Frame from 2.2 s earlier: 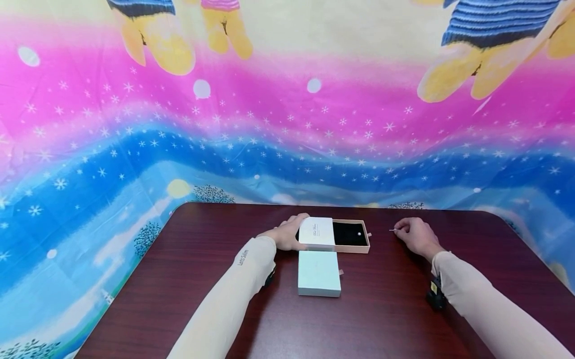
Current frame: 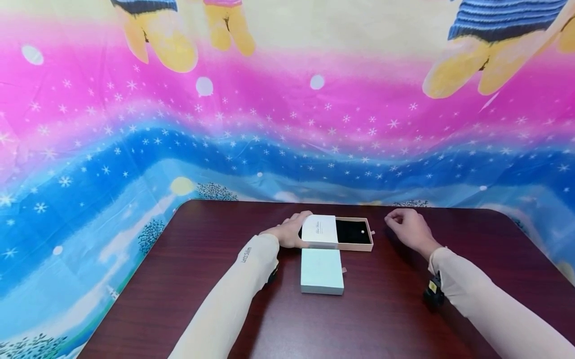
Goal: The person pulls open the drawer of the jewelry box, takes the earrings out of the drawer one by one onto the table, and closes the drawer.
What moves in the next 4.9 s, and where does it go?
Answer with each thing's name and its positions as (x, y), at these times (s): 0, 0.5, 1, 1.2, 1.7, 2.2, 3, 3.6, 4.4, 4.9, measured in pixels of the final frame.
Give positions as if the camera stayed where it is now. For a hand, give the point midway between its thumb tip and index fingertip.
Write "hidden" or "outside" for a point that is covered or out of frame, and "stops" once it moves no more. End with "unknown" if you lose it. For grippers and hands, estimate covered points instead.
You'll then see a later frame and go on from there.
right hand: (390, 220) (384, 220) (377, 223) (375, 224) (370, 226) (368, 230) stops

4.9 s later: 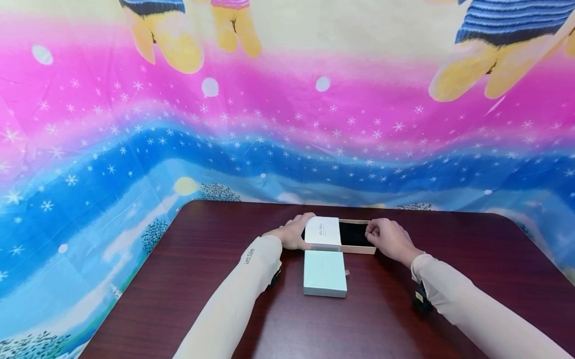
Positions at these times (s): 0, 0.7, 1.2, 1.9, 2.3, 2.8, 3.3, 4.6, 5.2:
right hand: (371, 235) (371, 234) (371, 235) (372, 233) (375, 233) (378, 232) (380, 233) (391, 234) (395, 236)

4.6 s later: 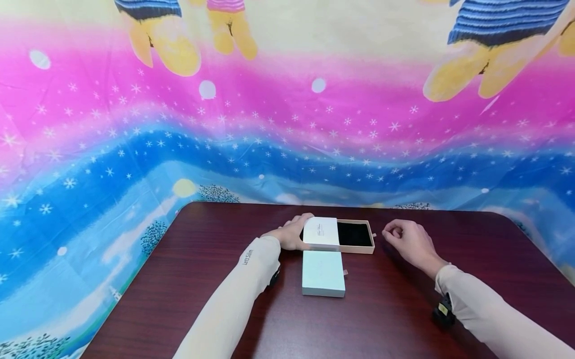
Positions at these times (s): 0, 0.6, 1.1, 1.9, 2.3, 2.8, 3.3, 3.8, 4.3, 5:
right hand: (388, 234) (392, 235) (396, 237) (400, 238) (403, 237) (406, 236) (404, 236) (402, 236) (404, 239) (405, 241)

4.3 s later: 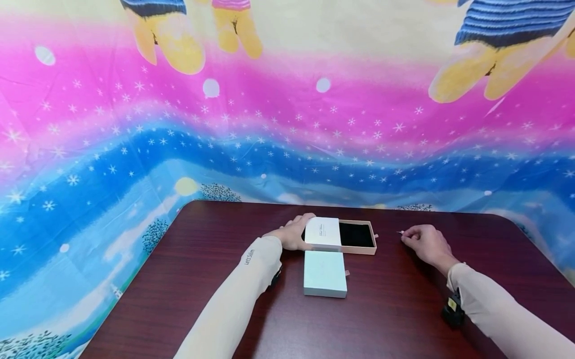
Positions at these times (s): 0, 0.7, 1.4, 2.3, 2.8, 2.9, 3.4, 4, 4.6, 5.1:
right hand: (406, 240) (408, 242) (407, 241) (408, 242) (408, 242) (408, 241) (407, 240) (401, 239) (391, 236) (385, 237)

